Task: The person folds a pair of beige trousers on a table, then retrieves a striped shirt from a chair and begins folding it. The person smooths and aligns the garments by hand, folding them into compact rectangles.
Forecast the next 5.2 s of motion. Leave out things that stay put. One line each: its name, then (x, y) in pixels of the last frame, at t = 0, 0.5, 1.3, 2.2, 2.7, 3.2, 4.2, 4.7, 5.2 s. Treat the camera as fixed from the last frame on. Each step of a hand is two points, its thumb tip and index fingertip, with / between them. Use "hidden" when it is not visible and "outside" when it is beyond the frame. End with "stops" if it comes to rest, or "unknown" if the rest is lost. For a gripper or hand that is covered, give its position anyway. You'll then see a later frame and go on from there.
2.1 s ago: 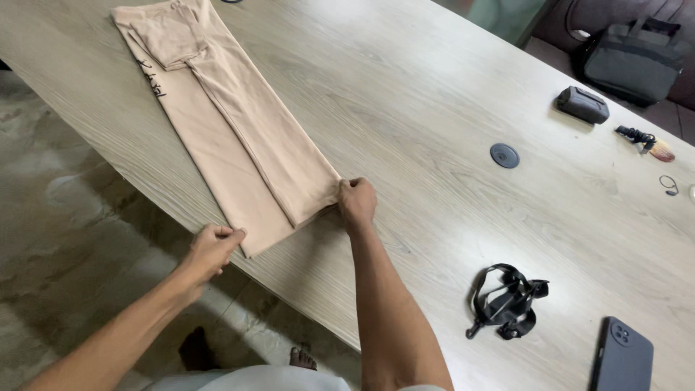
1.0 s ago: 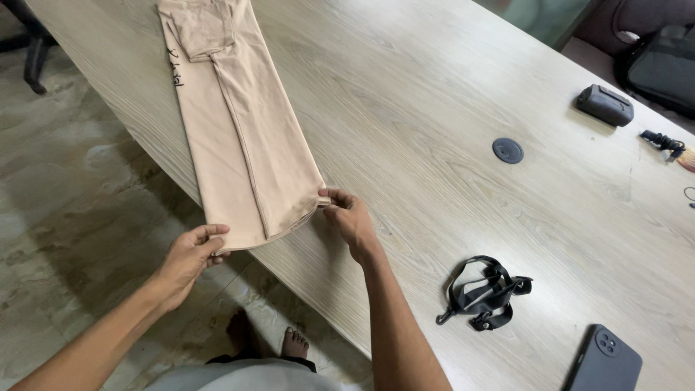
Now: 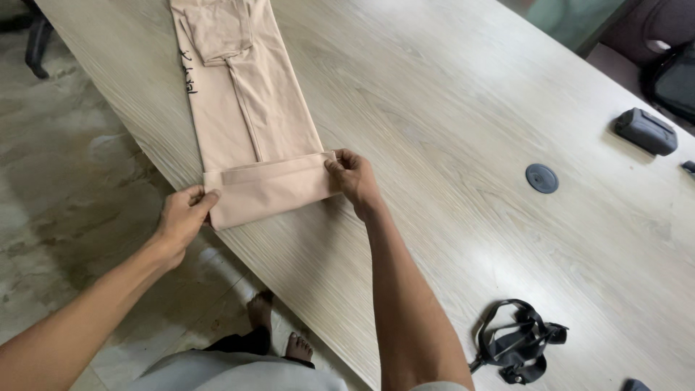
beige T-shirt with black lettering: (248, 117) (252, 118) (248, 113) (250, 115) (248, 107) (241, 95) (249, 130) (236, 87) (244, 84)
left hand: (217, 194)/(222, 201) (217, 198)/(222, 202) (210, 199)/(199, 187) (245, 237)/(237, 195) (217, 239)/(227, 219) (196, 190)/(199, 181) (170, 116)/(172, 114) (168, 29)/(174, 34) (195, 24)/(200, 33)
right hand: (328, 159)/(324, 160) (322, 155)/(323, 151) (322, 156)/(329, 145) (325, 190)/(334, 167) (331, 198)/(326, 180) (327, 167)/(327, 159) (322, 89)/(321, 96) (286, 3)/(287, 15) (286, 4)/(290, 13)

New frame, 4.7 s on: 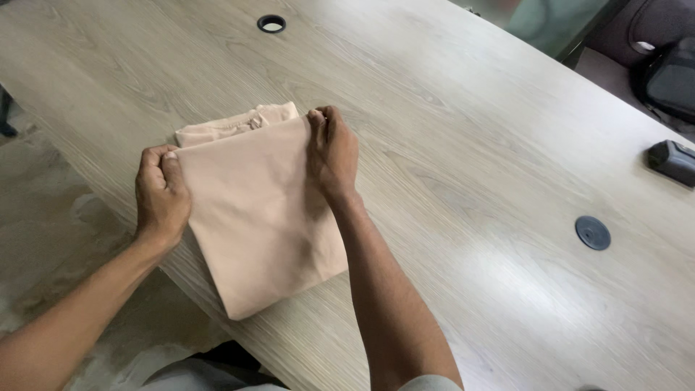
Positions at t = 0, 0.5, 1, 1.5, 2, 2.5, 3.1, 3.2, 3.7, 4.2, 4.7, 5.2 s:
beige T-shirt with black lettering: (263, 212) (258, 181) (256, 177) (260, 185) (259, 183) (259, 183) (289, 190) (308, 191) (321, 196) (321, 196) (320, 197) (333, 206)
left hand: (171, 156)/(177, 155) (192, 119)/(198, 125) (195, 118)/(196, 122) (188, 123)/(186, 122) (283, 149)/(296, 126) (270, 139)/(275, 113) (235, 164)/(215, 153) (247, 175)/(230, 162) (300, 208)/(307, 175) (246, 203)/(251, 176) (252, 185)/(241, 180) (259, 203)/(259, 209)
right hand: (315, 111)/(313, 118) (296, 85)/(299, 91) (290, 84)/(295, 90) (289, 90)/(297, 88) (275, 164)/(308, 151) (301, 200)/(334, 189) (338, 226)/(385, 226) (370, 222)/(413, 219) (339, 213)/(366, 193) (380, 259)/(405, 244) (338, 219)/(365, 194) (254, 266)/(282, 214)

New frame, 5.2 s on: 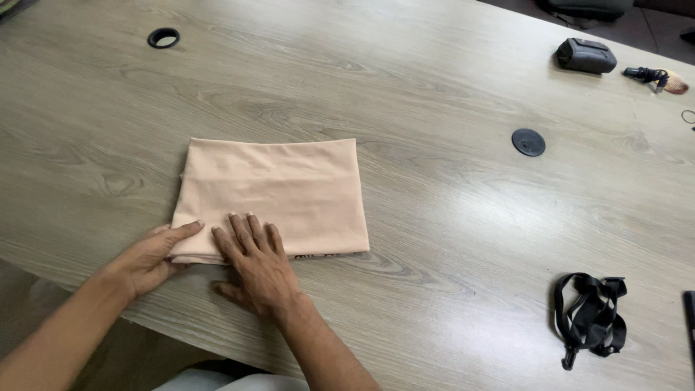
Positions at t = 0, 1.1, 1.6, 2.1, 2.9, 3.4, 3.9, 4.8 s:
beige T-shirt with black lettering: (271, 199) (93, 236) outside outside outside outside outside outside
left hand: (199, 223)/(203, 230) outside/(10, 192) outside outside outside outside outside outside
right hand: (215, 285)/(223, 225) (71, 206)/(84, 203) outside outside outside outside outside outside

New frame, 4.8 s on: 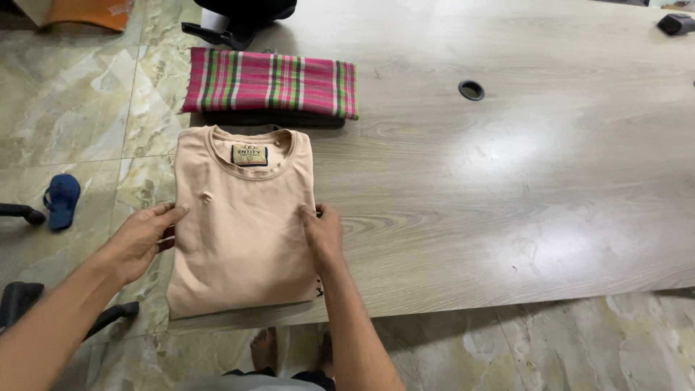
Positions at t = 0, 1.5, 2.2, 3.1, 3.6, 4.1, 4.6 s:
left hand: (185, 206)/(193, 210) (182, 245)/(181, 250) (244, 177)/(224, 148) (240, 179)/(223, 153) (260, 228)/(244, 200) (256, 254)/(238, 220) (236, 263)/(218, 229)
right hand: (302, 206)/(313, 207) (305, 232)/(312, 241) (256, 169)/(273, 142) (252, 163)/(267, 141) (264, 228)/(272, 198) (268, 246)/(278, 214) (268, 252)/(277, 221)

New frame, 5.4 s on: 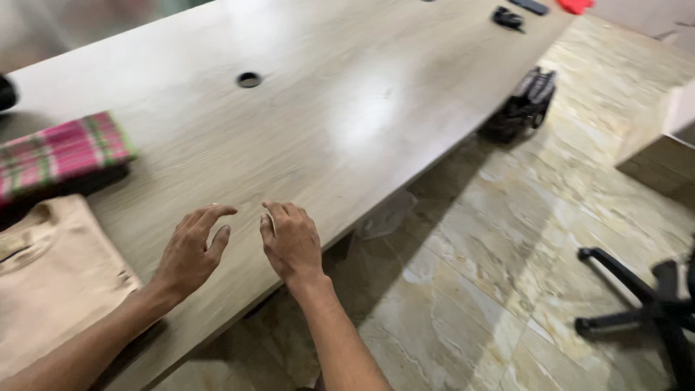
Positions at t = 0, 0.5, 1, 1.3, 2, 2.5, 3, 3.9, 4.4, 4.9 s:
left hand: (230, 228)/(235, 209) (516, 181)/(530, 170) (671, 204)/(676, 201) outside outside outside outside outside outside outside
right hand: (265, 217)/(268, 203) (558, 180)/(558, 174) outside outside outside outside outside outside outside outside

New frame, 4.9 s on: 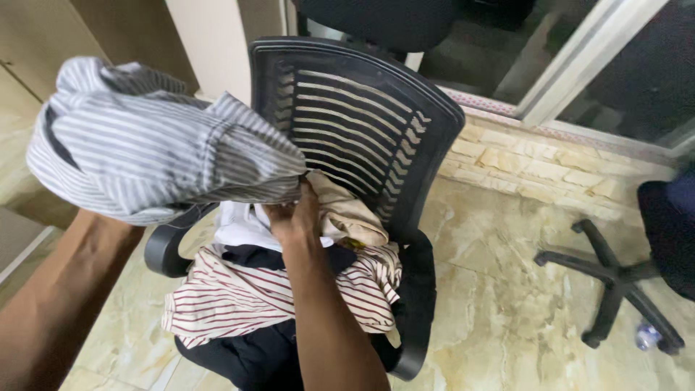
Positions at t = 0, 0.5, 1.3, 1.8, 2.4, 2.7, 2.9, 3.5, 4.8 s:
grey and white striped shirt: (157, 147) (161, 176) outside outside outside hidden hidden hidden hidden
left hand: (125, 91)/(153, 89) (31, 146)/(65, 137) outside outside outside unknown
right hand: (307, 175)/(285, 169) (269, 129)/(244, 118) (47, 273)/outside outside unknown

